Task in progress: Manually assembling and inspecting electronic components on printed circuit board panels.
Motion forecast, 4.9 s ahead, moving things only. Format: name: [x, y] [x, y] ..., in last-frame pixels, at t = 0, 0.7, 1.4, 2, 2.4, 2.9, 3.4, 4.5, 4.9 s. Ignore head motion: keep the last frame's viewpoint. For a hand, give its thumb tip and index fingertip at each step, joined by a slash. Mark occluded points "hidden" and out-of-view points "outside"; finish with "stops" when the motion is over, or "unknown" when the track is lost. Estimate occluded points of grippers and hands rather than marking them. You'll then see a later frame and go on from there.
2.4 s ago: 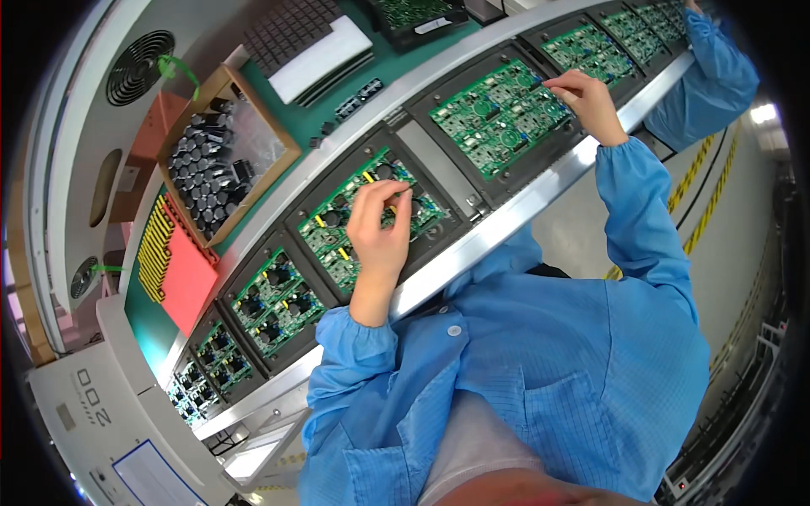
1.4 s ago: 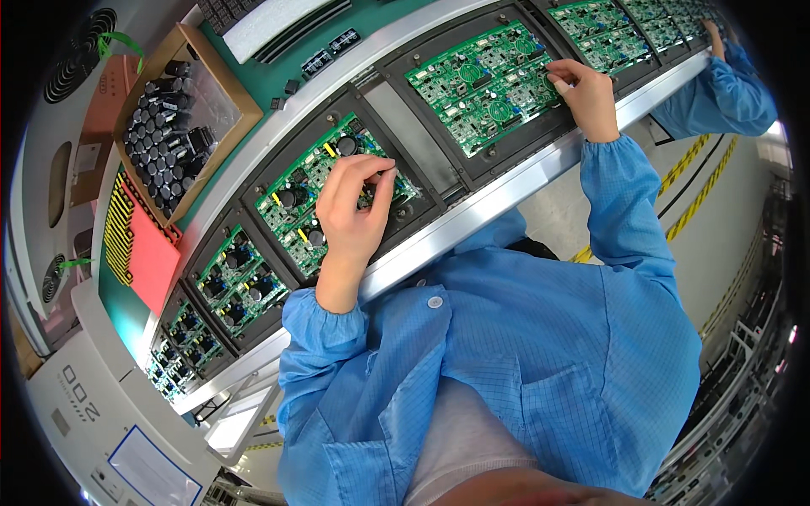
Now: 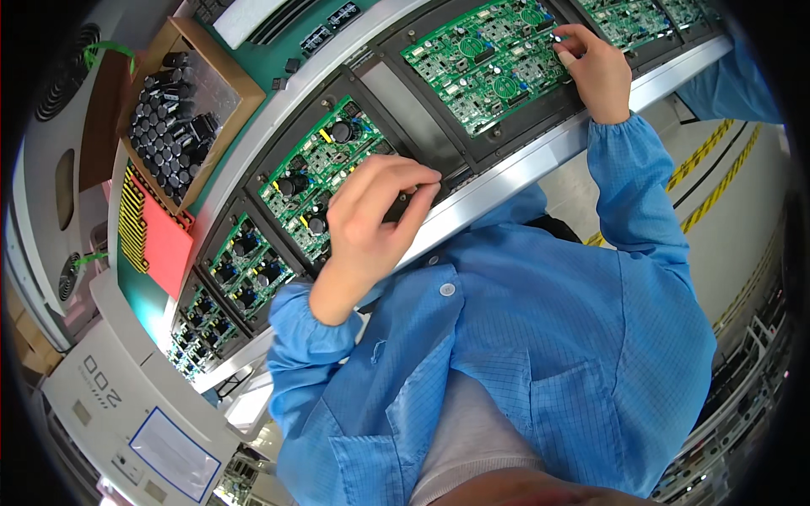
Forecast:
small black square components: hidden hidden hidden hidden hidden hidden outside [550, 3] [559, 40]
left hand: [429, 184]/[428, 173] [460, 92]/[471, 89] [457, 92]/[476, 86] [454, 94]/[472, 90] [458, 88]/[474, 85] [287, 14]/outside outside [447, 35]/[452, 31] [457, 33]/[454, 26]
right hand: [560, 49]/[557, 29] [557, 45]/[556, 42] [586, 58]/[587, 52] [587, 59]/[587, 50] [585, 55]/[586, 45] outside outside [561, 12]/outside [564, 42]/[551, 29]

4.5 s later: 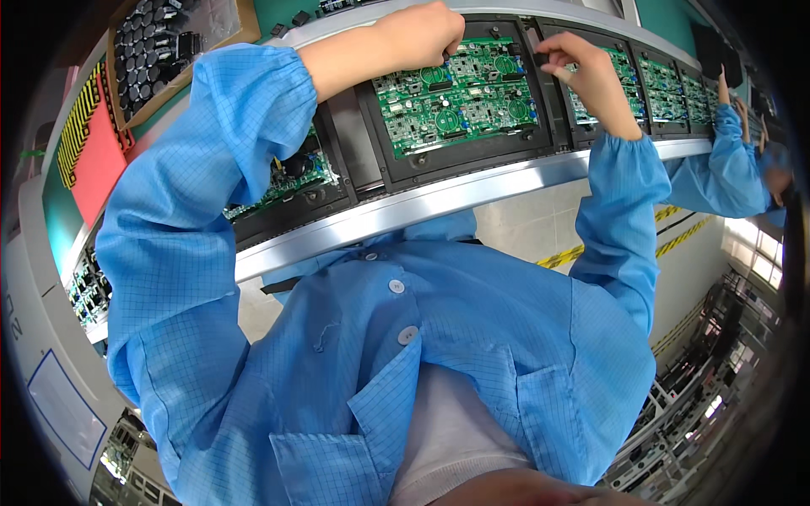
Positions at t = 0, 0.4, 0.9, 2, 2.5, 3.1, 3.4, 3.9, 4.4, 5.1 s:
bunch of yellow and black components: hidden hidden hidden hidden [85, 124] [85, 136] [78, 146] [326, 70] [369, 68] [375, 101]
bunch of yellow and black components: hidden hidden hidden hidden [79, 130] [73, 149] outside [473, 53] [465, 56] [462, 54]
small black square components: [542, 58] [533, 91] [530, 91] hidden hidden hidden hidden hidden hidden hidden
left hand: [435, 52]/[441, 50] [446, 53]/[447, 46] [452, 97]/[462, 93] [204, 97]/[205, 88] [89, 126]/[81, 120] [89, 137]/[81, 131] [83, 143]/[75, 136] [330, 79]/[337, 56] [371, 76]/[378, 60] [376, 113]/[387, 100]
right hand: [547, 68]/[540, 47] [536, 94]/[531, 79] [534, 95]/[530, 80] [413, 55]/[398, 45] [91, 137]/[80, 128] [78, 149]/[67, 148] [223, 9]/outside [472, 64]/[463, 40] [464, 60]/[458, 38] [466, 62]/[459, 45]

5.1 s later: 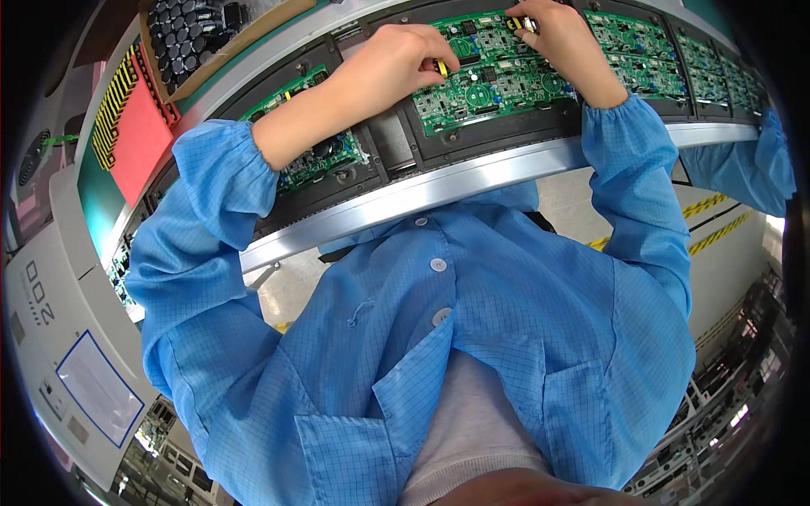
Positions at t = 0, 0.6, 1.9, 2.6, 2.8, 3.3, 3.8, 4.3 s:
black cylindrical capacitor: hidden hidden hidden [214, 31] [235, 28] [447, 32] [460, 41] [459, 40]
black cylindrical capacitor: hidden hidden hidden hidden hidden [565, 19] [546, 26] [541, 33]
bunch of yellow and black components: [439, 67] [447, 84] hidden hidden hidden hidden hidden hidden
bunch of yellow and black components: [520, 24] [520, 24] [547, 73] hidden hidden hidden hidden hidden
left hand: [441, 79]/[451, 66] [446, 95]/[457, 79] [293, 38]/[306, 21] [215, 30]/[240, 3] [208, 46]/[227, 27] [437, 42]/[451, 16] [453, 49]/[475, 31] [445, 51]/[465, 31]
right hand: [524, 31]/[516, 15] [525, 26]/[519, 16] [548, 77]/[541, 56] outside outside [554, 29]/[537, 7] [549, 37]/[535, 20] [542, 44]/[528, 23]

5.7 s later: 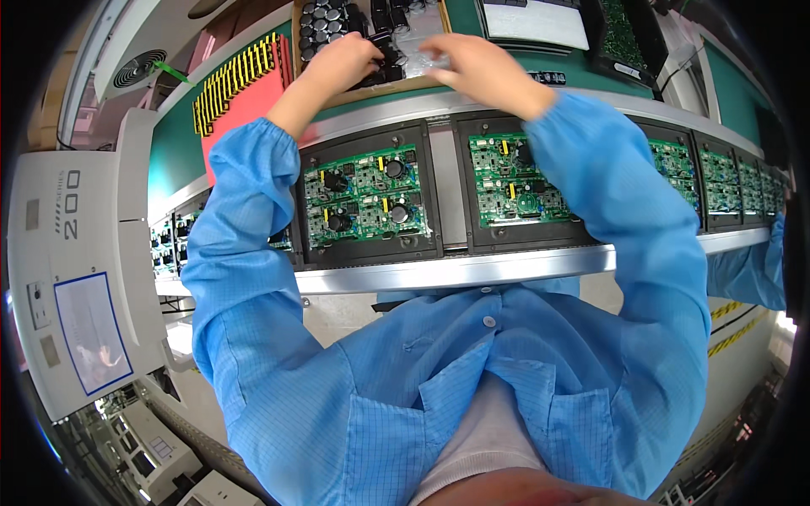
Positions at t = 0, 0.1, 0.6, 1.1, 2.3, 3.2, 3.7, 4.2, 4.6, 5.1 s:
black cylindrical capacitor: hidden hidden [388, 50] [518, 193] hidden hidden hidden [493, 207] stops
black cylindrical capacitor: hidden [399, 49] [487, 99] [589, 187] [578, 197] [561, 200] stops
left hand: [363, 66]/[376, 57] [372, 69]/[379, 63] [395, 59]/[398, 43] [520, 209]/[528, 189] [526, 193]/[532, 178] [509, 190]/[517, 184] [514, 211]/[524, 208] [617, 26]/[613, 25] [612, 31]/[608, 29] [613, 40]/[605, 37]
right hand: [432, 73]/[428, 47] [397, 61]/[402, 40] [425, 41]/[420, 26] [602, 186]/[593, 173] [577, 198]/[578, 177] [608, 127]/[610, 107] [610, 45]/[609, 43] [669, 68]/[669, 63] [682, 189]/[680, 176] [681, 189]/[681, 180]

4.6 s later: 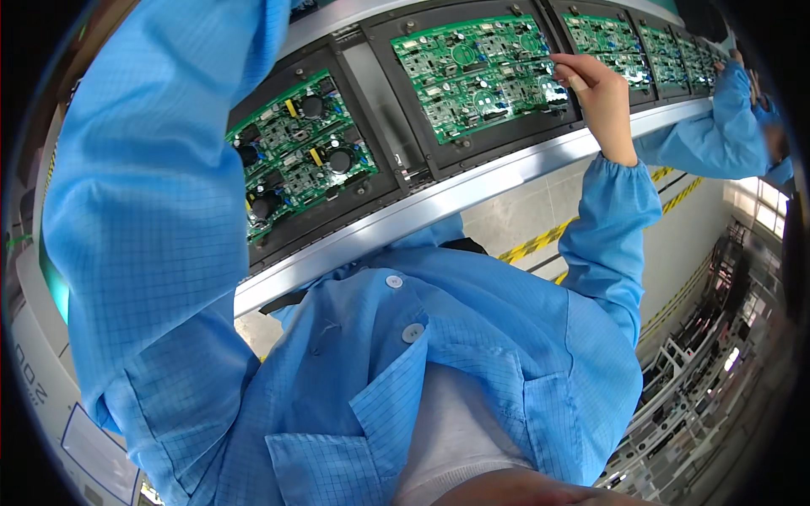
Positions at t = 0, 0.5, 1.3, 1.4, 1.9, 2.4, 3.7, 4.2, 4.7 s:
tiny green circuit board: [545, 58] [553, 69] [541, 72] [542, 71] [544, 69] [561, 77] hidden hidden hidden
left hand: outside outside outside outside [477, 72]/[478, 61] [461, 96]/[466, 90] [443, 98]/[446, 94] outside outside
right hand: [562, 69]/[554, 53] [560, 69]/[558, 58] [544, 80]/[549, 70] [544, 78]/[550, 69] [547, 77]/[551, 67] [564, 90]/[572, 84] [556, 92]/[557, 82] outside outside

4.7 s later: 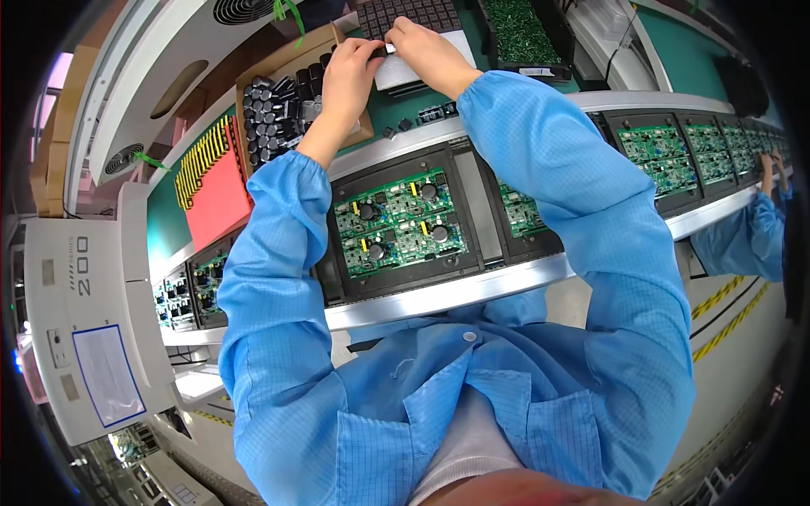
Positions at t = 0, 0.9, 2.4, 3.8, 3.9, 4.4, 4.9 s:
bunch of yellow and black components: hidden hidden hidden [186, 193] [188, 189] [222, 210] [441, 180]
bunch of yellow and black components: hidden hidden hidden [190, 187] [189, 184] [491, 110] [547, 151]
small black square components: [377, 52] [542, 143] hidden hidden hidden hidden hidden
small black square components: [389, 40] [596, 136] hidden hidden hidden hidden hidden
left hand: [381, 59]/[379, 43] [534, 147]/[540, 140] [540, 196]/[543, 195] [194, 192]/[186, 184] [195, 187]/[188, 179] [224, 214]/[218, 202] [445, 185]/[450, 169]
right hand: [400, 50]/[390, 36] [597, 141]/[592, 128] [607, 180]/[601, 170] [197, 184]/[194, 182] [193, 187]/[188, 178] [495, 121]/[484, 100] [548, 156]/[540, 137]

